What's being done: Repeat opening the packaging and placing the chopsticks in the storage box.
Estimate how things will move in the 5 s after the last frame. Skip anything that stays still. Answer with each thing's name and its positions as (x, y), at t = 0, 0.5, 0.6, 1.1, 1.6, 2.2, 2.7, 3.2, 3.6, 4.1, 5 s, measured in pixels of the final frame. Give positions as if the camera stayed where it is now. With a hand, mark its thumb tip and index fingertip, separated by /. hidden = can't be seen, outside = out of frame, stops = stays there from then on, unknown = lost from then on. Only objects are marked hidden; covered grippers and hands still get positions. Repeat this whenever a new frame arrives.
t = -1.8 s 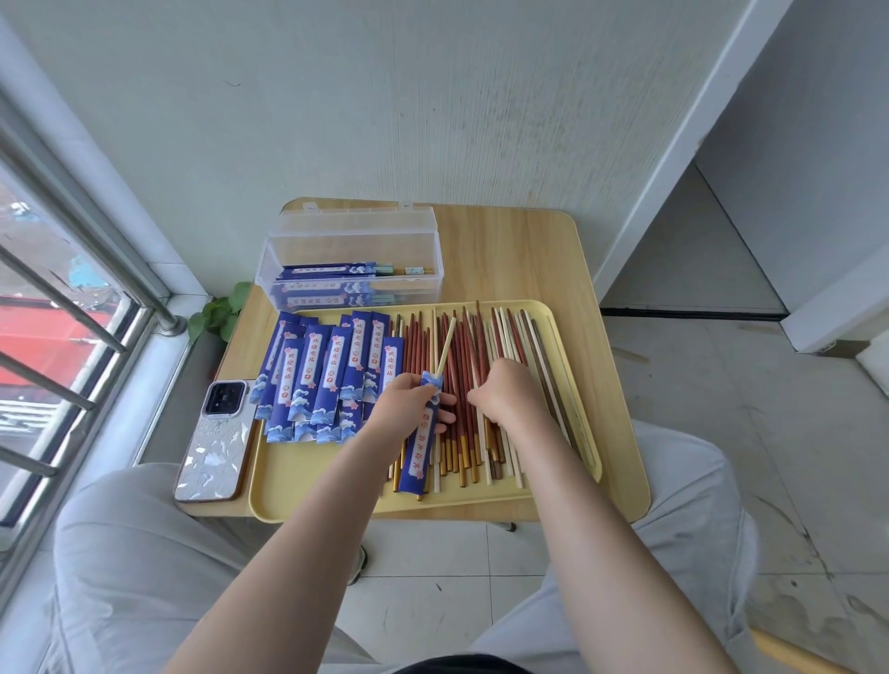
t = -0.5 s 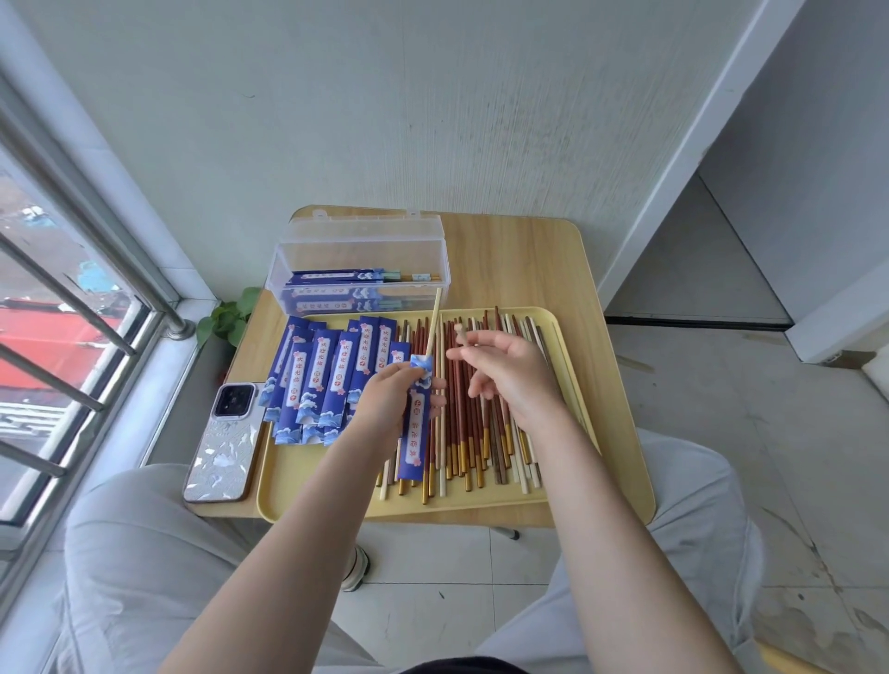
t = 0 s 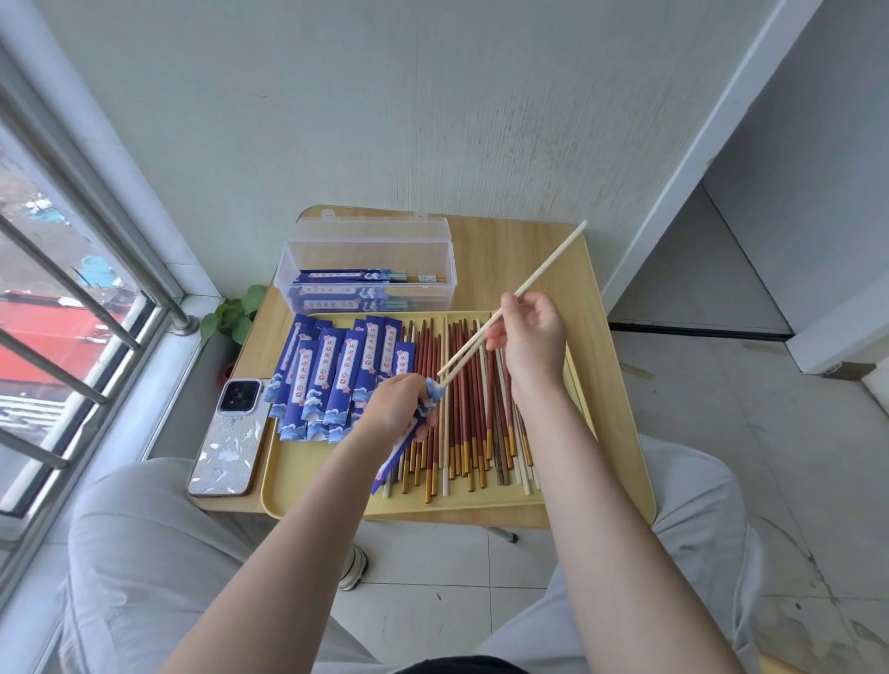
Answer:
blue paper chopstick sleeve: (406, 436) (410, 434) (411, 433) (413, 431) (417, 430) (416, 436) (372, 349) (336, 277) (343, 273) stops
pale wooden chopstick: (440, 384) (443, 386) (444, 386) (444, 382) (444, 382) (447, 379) (427, 309) (384, 273) (388, 276) stops
pale wooden chopstick: (511, 299) (507, 307) (504, 308) (478, 334) (472, 343) (451, 373) (430, 303) (386, 270) (390, 273) (395, 278) (395, 278)
left hand: (421, 395)/(434, 403) (425, 391)/(439, 401) (426, 391)/(440, 402) (436, 384)/(447, 395) (446, 375)/(454, 388) (446, 377)/(453, 393) (433, 295)/(432, 307) (388, 283)/(364, 261) (379, 272)/(370, 279) (372, 367)/(360, 369) (397, 338)/(404, 348)
right hand: (509, 298)/(506, 304) (503, 303)/(502, 309) (501, 305)/(500, 311) (472, 334)/(473, 327) (469, 335)/(465, 333) (488, 329)/(510, 289) (484, 263)/(480, 259) (442, 254)/(440, 253) (442, 262)/(428, 261) (391, 384)/(409, 378) (452, 369)/(455, 347)

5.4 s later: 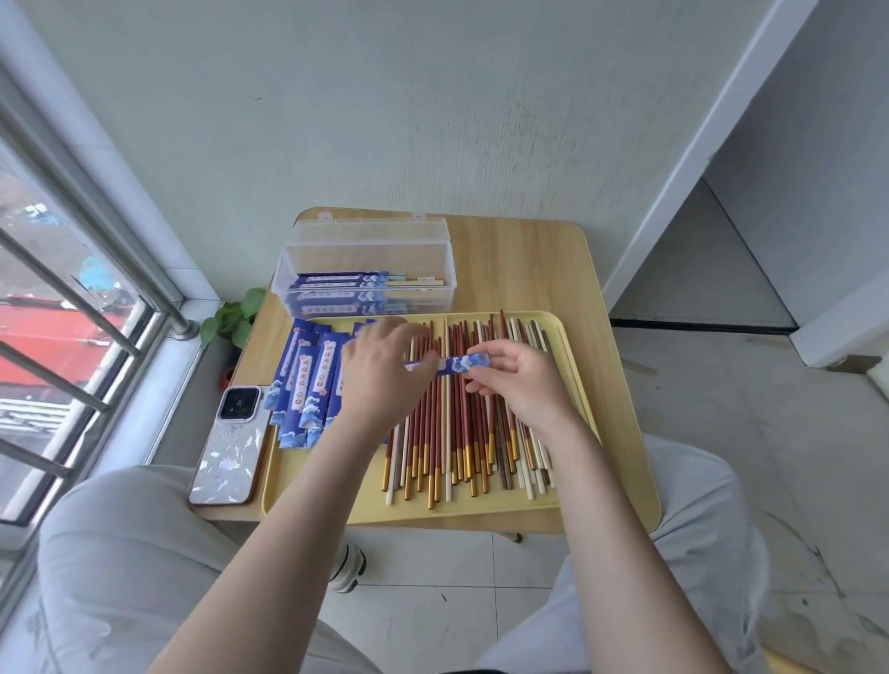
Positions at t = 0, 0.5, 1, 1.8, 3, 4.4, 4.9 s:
blue paper chopstick sleeve: (438, 364) (471, 387) (525, 397) (492, 399) (488, 399) (444, 393) (434, 439)
pale wooden chopstick: hidden hidden hidden (532, 407) (515, 391) (559, 322) (469, 372)
left hand: (432, 346)/(422, 322) (484, 362)/(482, 373) (526, 372)/(529, 385) (492, 369)/(496, 381) (486, 366)/(499, 381) (458, 404)/(438, 414) (476, 380)/(471, 395)
right hand: (473, 369)/(470, 353) (552, 366)/(546, 360) (561, 402)/(564, 397) (534, 402)/(539, 390) (514, 382)/(517, 381) (563, 316)/(539, 323) (466, 363)/(453, 365)

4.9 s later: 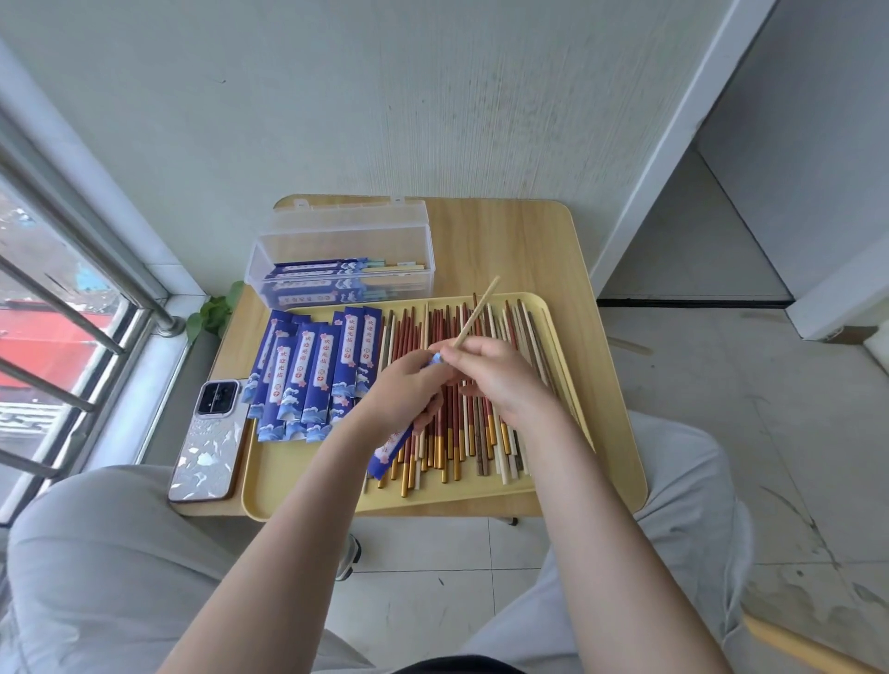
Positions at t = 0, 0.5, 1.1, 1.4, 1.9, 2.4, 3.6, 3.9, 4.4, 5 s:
blue paper chopstick sleeve: (403, 427) (414, 429) (457, 423) (453, 422) (437, 415) (442, 408) (455, 396) (428, 375) (443, 377) (412, 412)
pale wooden chopstick: (447, 357) (448, 375) (463, 369) (459, 368) (440, 361) (444, 352) (449, 337) (403, 326) (425, 319) (445, 362)
pale wooden chopstick: hidden hidden (494, 388) (491, 386) (476, 375) (459, 385) (449, 360) (420, 344) (440, 337) (529, 306)
left hand: (454, 365)/(450, 381) (448, 384)/(451, 390) (468, 373)/(470, 378) (463, 375)/(466, 377) (443, 365)/(450, 371) (447, 358)/(454, 366) (451, 349)/(462, 361) (410, 338)/(422, 343) (432, 336)/(443, 342) (430, 374)/(444, 384)
right hand: (443, 348)/(431, 350) (474, 337)/(455, 351) (500, 387)/(497, 375) (492, 383)/(495, 383) (470, 373)/(477, 378) (460, 367)/(457, 371) (464, 372)/(464, 375) (488, 350)/(485, 338) (463, 337)/(450, 337) (557, 296)/(537, 291)

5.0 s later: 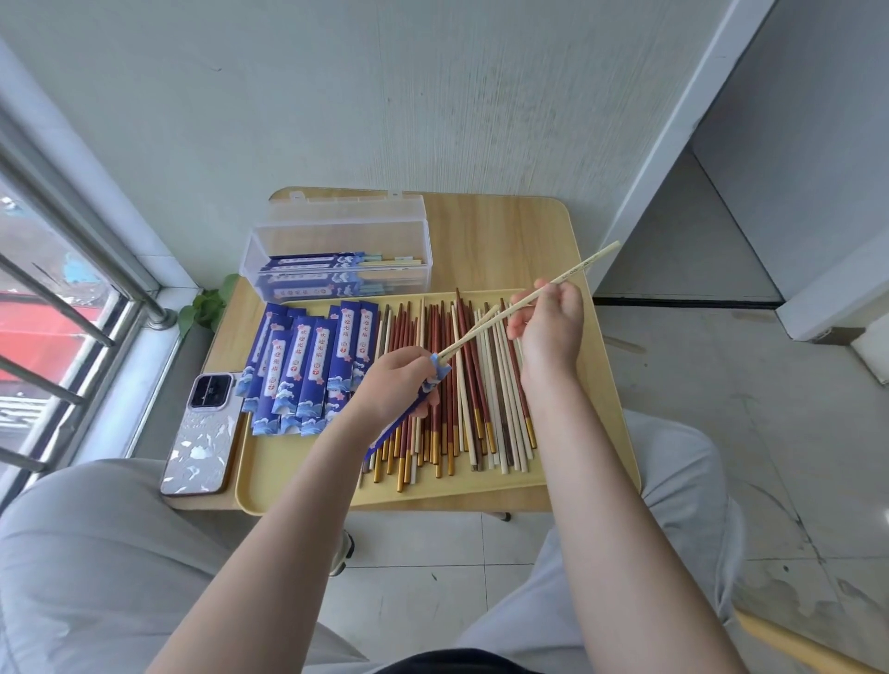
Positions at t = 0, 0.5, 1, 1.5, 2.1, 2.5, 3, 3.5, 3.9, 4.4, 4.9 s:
blue paper chopstick sleeve: (408, 407) (410, 411) (405, 393) (359, 332) (313, 270) (315, 261) stops
pale wooden chopstick: (442, 357) (443, 360) (438, 336) (396, 280) (364, 265) stops
pale wooden chopstick: (526, 302) (468, 328) (436, 329) (398, 274) (366, 266) stops
blue paper chopstick sleeve: (364, 342) (364, 342) (364, 342) (364, 342) (364, 342) (364, 342) (344, 326) (366, 342) (421, 348) (443, 361) (423, 404)
left hand: (427, 369)/(441, 379) (435, 363)/(447, 378) (428, 337)/(441, 353) (380, 267)/(380, 278) (350, 285)/(337, 256) (320, 313)/(319, 330) (316, 338)/(321, 354) (371, 318)/(377, 319) (405, 317)/(407, 284) (450, 336)/(432, 385) (449, 344)/(446, 376)
right hand: (555, 291)/(535, 286) (487, 305)/(502, 290) (429, 320)/(434, 337) (453, 255)/(446, 255) (414, 239)/(415, 238) (353, 335)/(364, 352) (350, 354)/(361, 370) (385, 374)/(402, 368) (440, 359)/(448, 344) (502, 363)/(498, 360) (514, 375)/(517, 369)

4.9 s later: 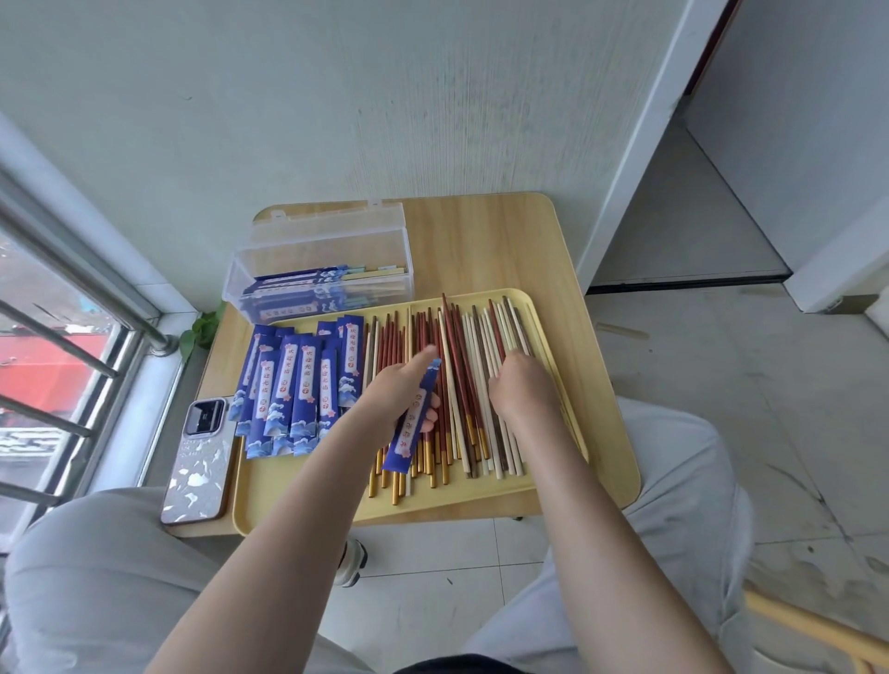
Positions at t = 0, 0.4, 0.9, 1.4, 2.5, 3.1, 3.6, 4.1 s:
blue paper chopstick sleeve: (414, 414) (420, 413) (420, 414) (422, 387) (380, 417) (373, 423) (389, 414) (393, 416)
tan wooden chopstick: hidden (510, 381) (515, 384) (462, 378) (489, 301) (475, 304) (425, 358) (403, 365)
left hand: (434, 352)/(435, 384) (435, 393)/(437, 387) (435, 394)/(436, 384) (434, 357)/(452, 355) (421, 389)/(404, 404) (434, 381)/(434, 406) (419, 357)/(428, 369) (403, 363)/(410, 366)
right hand: (505, 378)/(507, 371) (508, 383)/(505, 385) (502, 387)/(504, 383) (450, 360)/(443, 365) (520, 280)/(491, 282) (502, 275)/(473, 285) (439, 328)/(495, 270) (445, 386)/(463, 370)

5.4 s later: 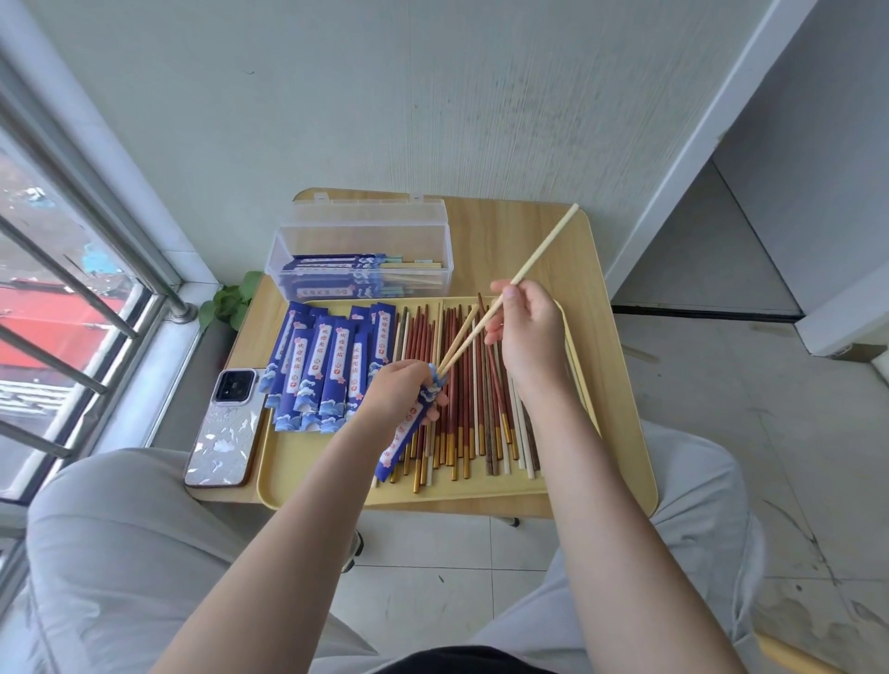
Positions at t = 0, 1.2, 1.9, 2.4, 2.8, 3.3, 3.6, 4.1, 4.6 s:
blue paper chopstick sleeve: (408, 424) (417, 416) (420, 384) (352, 264) (335, 258) stops
tan wooden chopstick: (436, 375) (449, 375) (453, 339) (406, 257) (379, 251) (384, 263) stops
pale wooden chopstick: (508, 290) (507, 297) (453, 333) (406, 252) (379, 247) (385, 261) stops
blue paper chopstick sleeve: (381, 343) (381, 343) (381, 343) (381, 343) (381, 343) (373, 344) (385, 336) (425, 346) (442, 410)
left hand: (427, 381)/(440, 382) (427, 384)/(446, 389) (438, 344)/(456, 353) (372, 246)/(376, 224) (357, 291)/(350, 253) (346, 331)/(343, 333) (352, 350)/(352, 345) (446, 348)/(443, 338) (470, 376)/(463, 388)
right hand: (518, 289)/(494, 290) (506, 296)/(497, 289) (481, 296)/(483, 295) (466, 236)/(463, 234) (428, 234)/(435, 236) (371, 358)/(388, 367) (384, 361)/(395, 370) (429, 342)/(436, 353) (518, 391)/(527, 379)

